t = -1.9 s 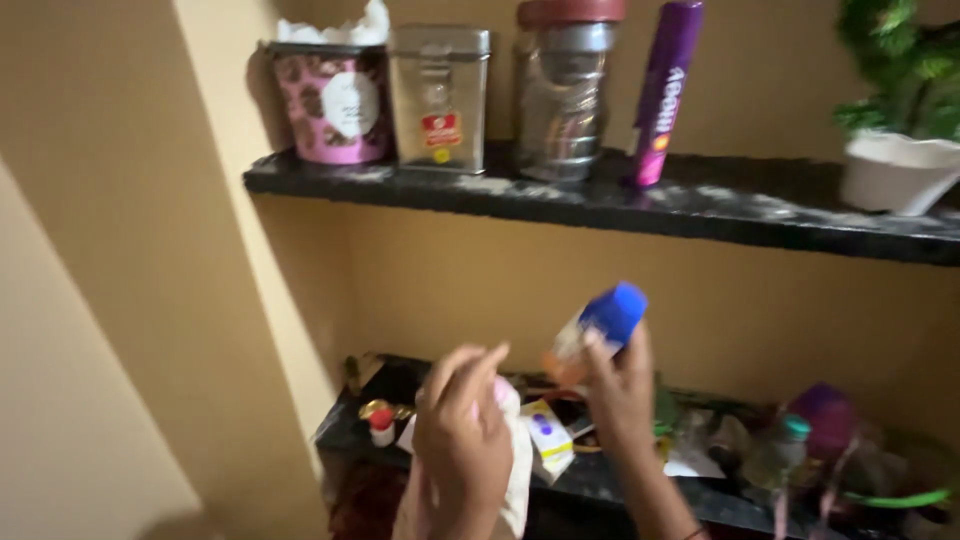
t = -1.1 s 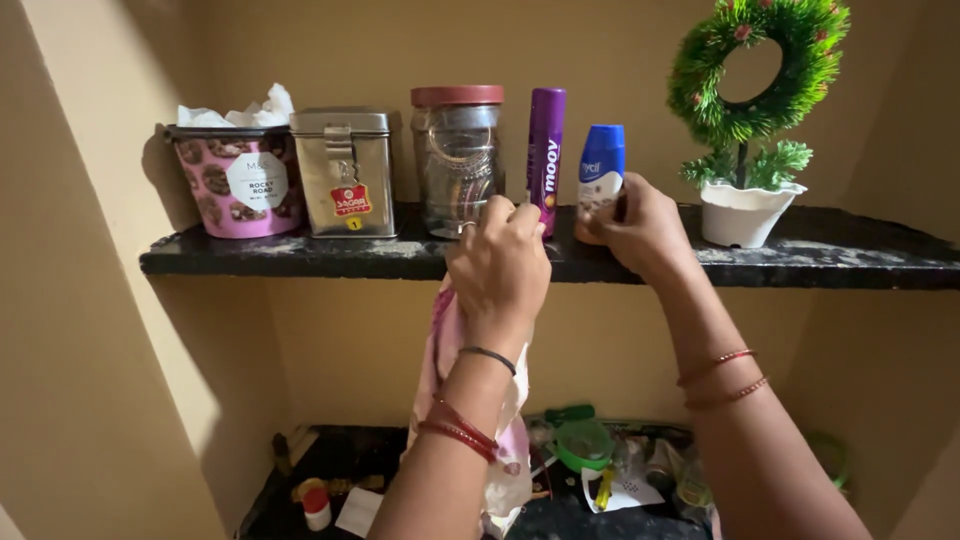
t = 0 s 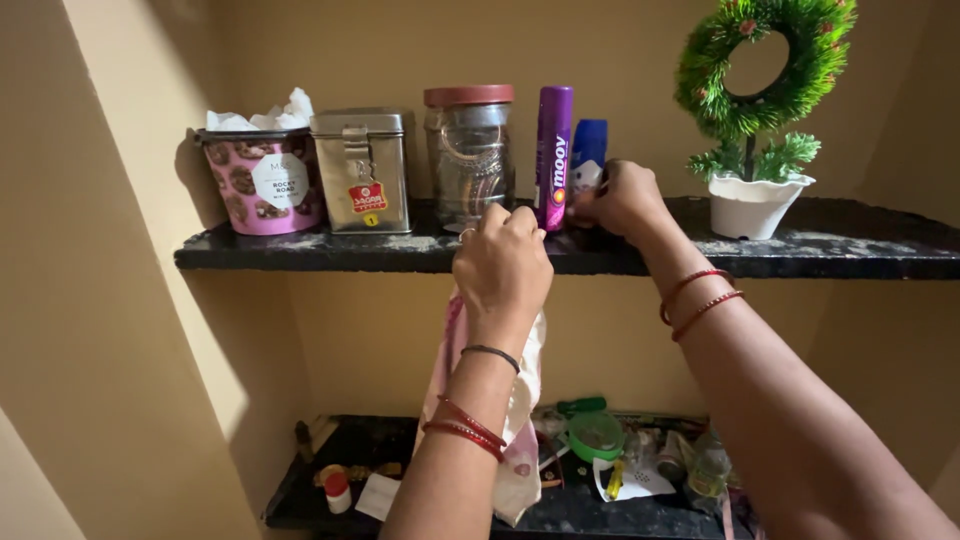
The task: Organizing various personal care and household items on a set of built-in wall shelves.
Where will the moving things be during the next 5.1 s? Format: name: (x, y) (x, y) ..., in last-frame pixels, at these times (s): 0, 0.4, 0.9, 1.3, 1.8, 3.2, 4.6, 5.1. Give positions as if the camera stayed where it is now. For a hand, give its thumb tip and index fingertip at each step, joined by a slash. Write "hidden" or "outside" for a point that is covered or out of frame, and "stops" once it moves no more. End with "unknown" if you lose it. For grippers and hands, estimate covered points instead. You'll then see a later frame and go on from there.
small shampoo bottle with blue cap: (588, 170) (585, 171) (552, 167) (531, 165) (526, 187) (526, 187) hidden hidden
pink patterned cloth: (519, 397) (520, 395) (521, 395) (525, 398) (546, 468) (552, 519) (538, 510) (538, 510)
round green container: (595, 440) (595, 440) (595, 440) (595, 440) (595, 440) (592, 430) outside outside
clear round lid: (595, 430) (595, 430) (595, 430) (595, 430) hidden hidden outside outside
left hand: (542, 229)/(531, 231) (540, 227)/(528, 232) (540, 230)/(528, 233) (544, 227)/(530, 231) (539, 316)/(532, 309) (532, 464)/(498, 436) outside outside
right hand: (573, 212)/(603, 186) (577, 220)/(588, 190) (564, 212)/(571, 188) (557, 199)/(560, 190) (576, 336)/(572, 322) (577, 440)/(617, 410) outside/(665, 518) outside

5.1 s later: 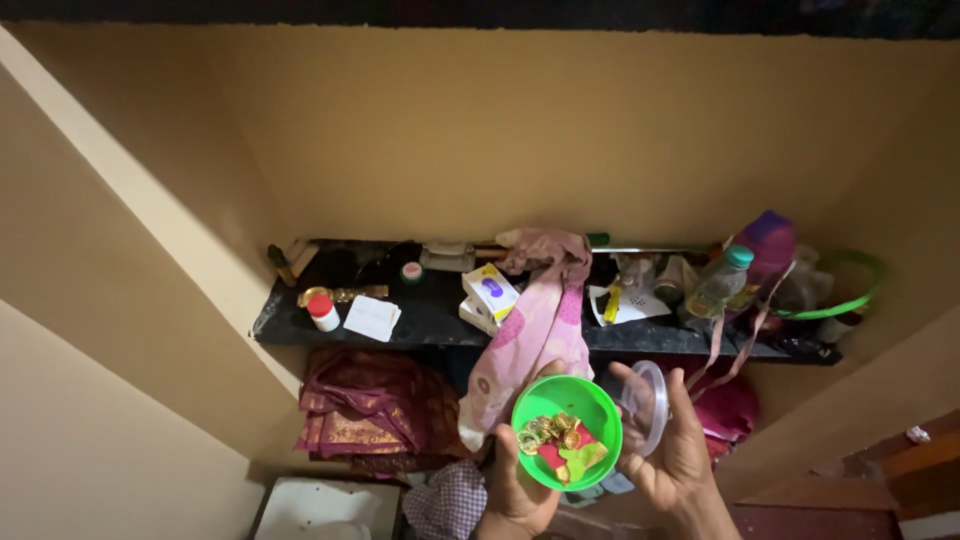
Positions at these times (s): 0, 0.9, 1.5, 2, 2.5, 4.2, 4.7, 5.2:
pink patterned cloth: (534, 322) (534, 322) (534, 322) (534, 322) (534, 322) (471, 378) hidden hidden
round green container: (567, 432) (551, 422) (494, 420) (431, 411) (411, 335) (428, 305) stops
clear round lid: (643, 408) (579, 422) (504, 415) (435, 406) (413, 328) (428, 298) stops
white hole punch: (447, 256) (447, 256) (447, 256) (447, 256) (447, 256) (447, 256) (441, 262) (464, 281)
left hand: (494, 428)/(555, 369) (498, 419)/(538, 389) (459, 412)/(501, 390) (407, 394)/(428, 373) (397, 354)/(403, 349) (519, 436)/(493, 405) unknown
right hand: (681, 373)/(615, 371) (569, 465)/(584, 371) (501, 453)/(500, 380) (430, 434)/(431, 365) (404, 363)/(402, 301) (505, 383)/(502, 367) (452, 255)/(454, 250) (490, 265)/(483, 258)

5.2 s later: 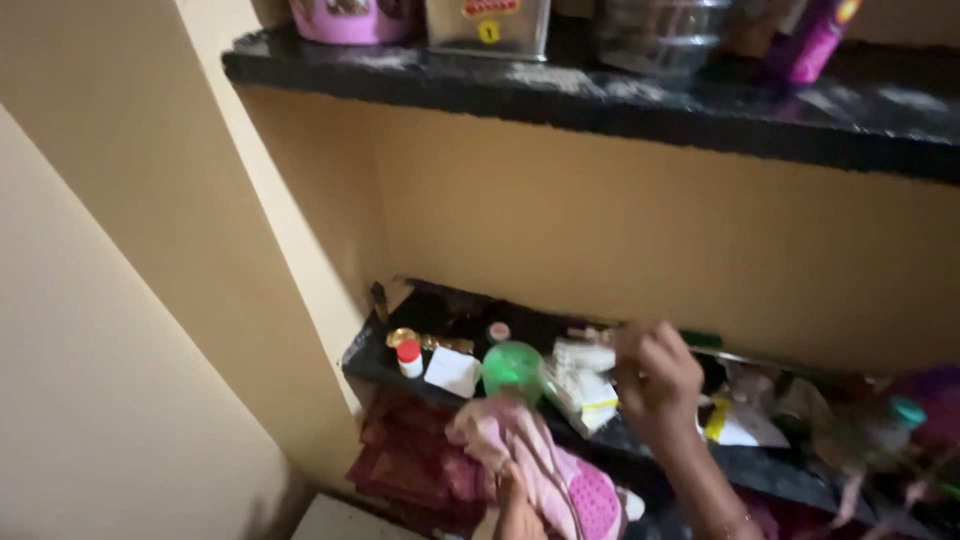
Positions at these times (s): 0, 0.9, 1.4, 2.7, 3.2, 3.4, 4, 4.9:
pink patterned cloth: hidden (597, 476) outside outside outside (734, 526) outside (751, 447)
white hole punch: (585, 360) (661, 521) outside (696, 537) (660, 502) (669, 479) (674, 495) (676, 472)
right hand: (619, 349)/(615, 342) (696, 534)/(681, 499) outside/(692, 497) outside/(748, 526) (805, 532)/(810, 499) outside/(709, 516) (777, 520)/(767, 473) (743, 463)/(757, 444)

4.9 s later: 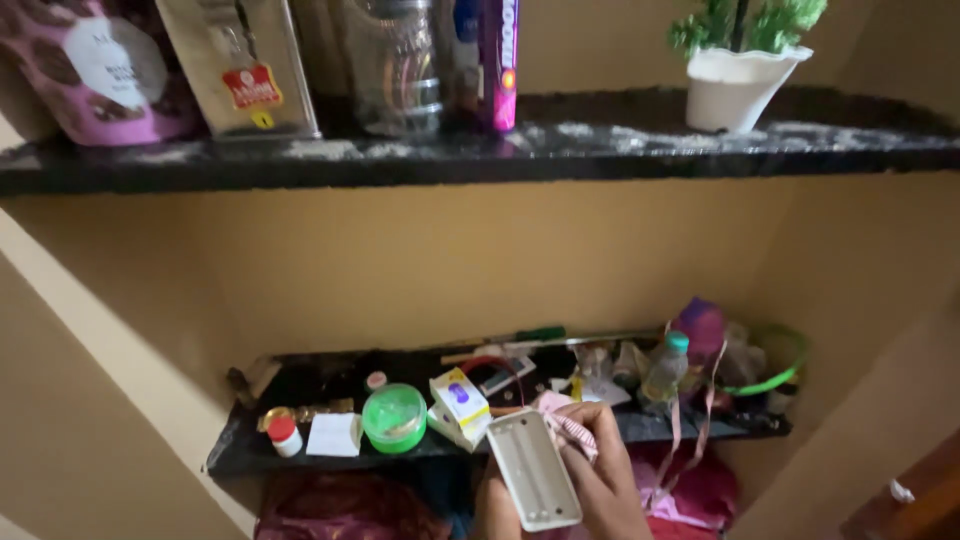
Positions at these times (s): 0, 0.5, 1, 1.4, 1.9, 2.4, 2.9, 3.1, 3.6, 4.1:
pink patterned cloth: (567, 424) (574, 379) (505, 476) outside outside outside outside outside outside outside
white hole punch: (534, 471) (513, 437) (553, 470) (571, 513) (574, 525) (575, 531) (570, 529) (573, 533) (590, 519) (591, 514)
right hand: (568, 441)/(575, 421) (547, 445)/(546, 413) (575, 521)/(585, 485) (587, 453)/(562, 481) (600, 460)/(568, 486) (600, 517)/(583, 512) (595, 509)/(584, 511) (598, 494)/(585, 513) (620, 486)/(584, 496) (621, 489)/(586, 492)

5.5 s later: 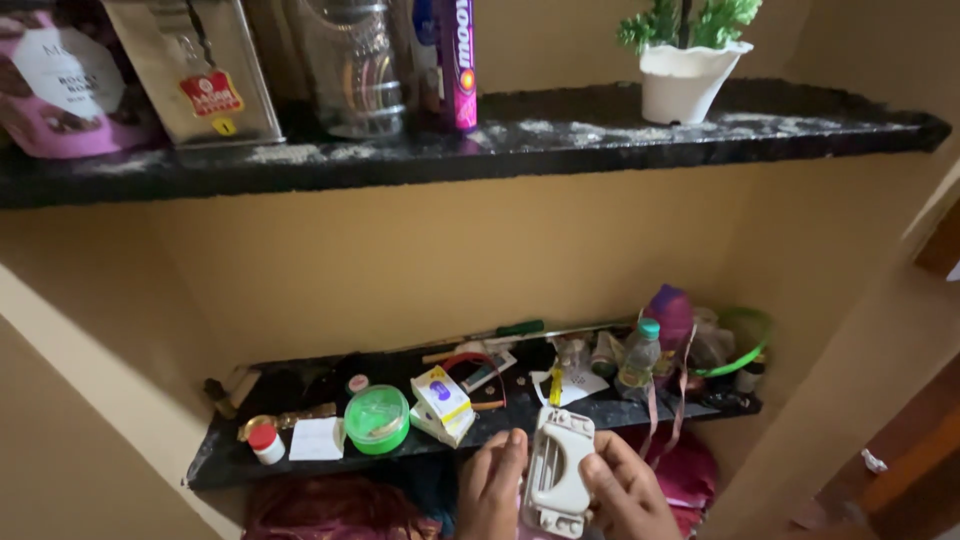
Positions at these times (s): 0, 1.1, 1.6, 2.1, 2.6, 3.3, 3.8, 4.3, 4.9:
pink patterned cloth: (530, 525) hidden (284, 368) hidden hidden hidden (912, 90) (859, 184) (613, 463)
white hole punch: (559, 471) (528, 112) (529, 112) (523, 110) (544, 102) (818, 69) (798, 78) (811, 84) (811, 84)
left hand: (517, 433)/(535, 457) (495, 293)/(496, 291) (461, 291)/(454, 282) (512, 348)/(462, 268) (576, 323)/(532, 247) (753, 288)/(714, 207) (741, 124)/(736, 72) (747, 110)/(733, 67) (518, 352)/(526, 331)
right hand: (593, 458)/(568, 447) (525, 62)/(536, 81) (517, 136)/(557, 81) (530, 133)/(532, 97) (558, 139)/(553, 113) (844, 69)/(832, 63) (810, 86)/(836, 67) (854, 76)/(859, 48) (591, 521)/(625, 458)

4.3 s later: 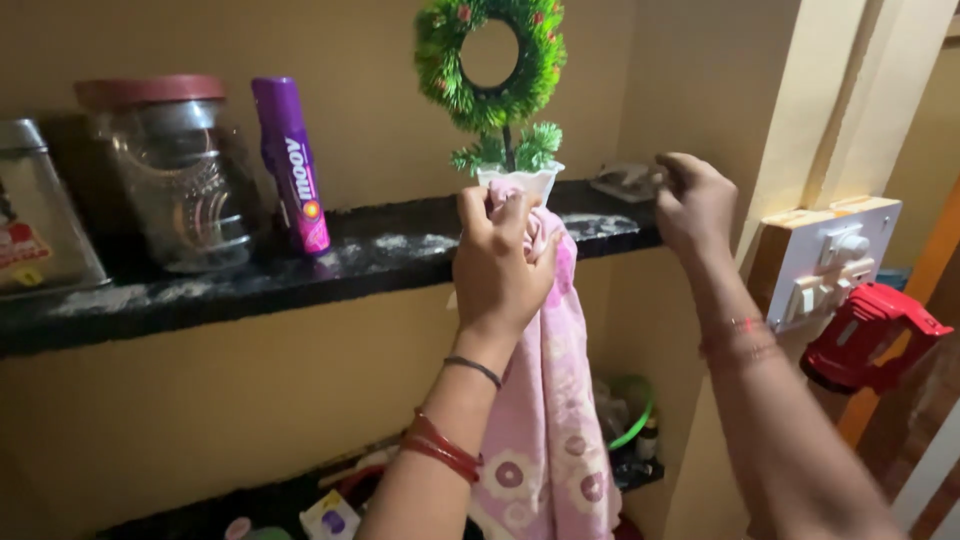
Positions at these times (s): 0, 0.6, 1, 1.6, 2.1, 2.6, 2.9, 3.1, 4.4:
pink patterned cloth: (547, 390) outside outside outside stops
clear bottle with teal cap and green label: (520, 461) (520, 461) (520, 461) (520, 461) (473, 513) outside outside outside outside
left hand: (555, 232)/(534, 199) (366, 500)/(379, 468) outside/(373, 518) outside/(408, 522) outside/(438, 508) outside outside outside outside
right hand: (651, 187)/(650, 165) outside (408, 492)/(453, 421) (519, 445)/(566, 425) (502, 475)/(494, 442) (496, 466)/(463, 451) (449, 522)/(438, 508) (447, 521)/(425, 534) (421, 520)/(395, 517)

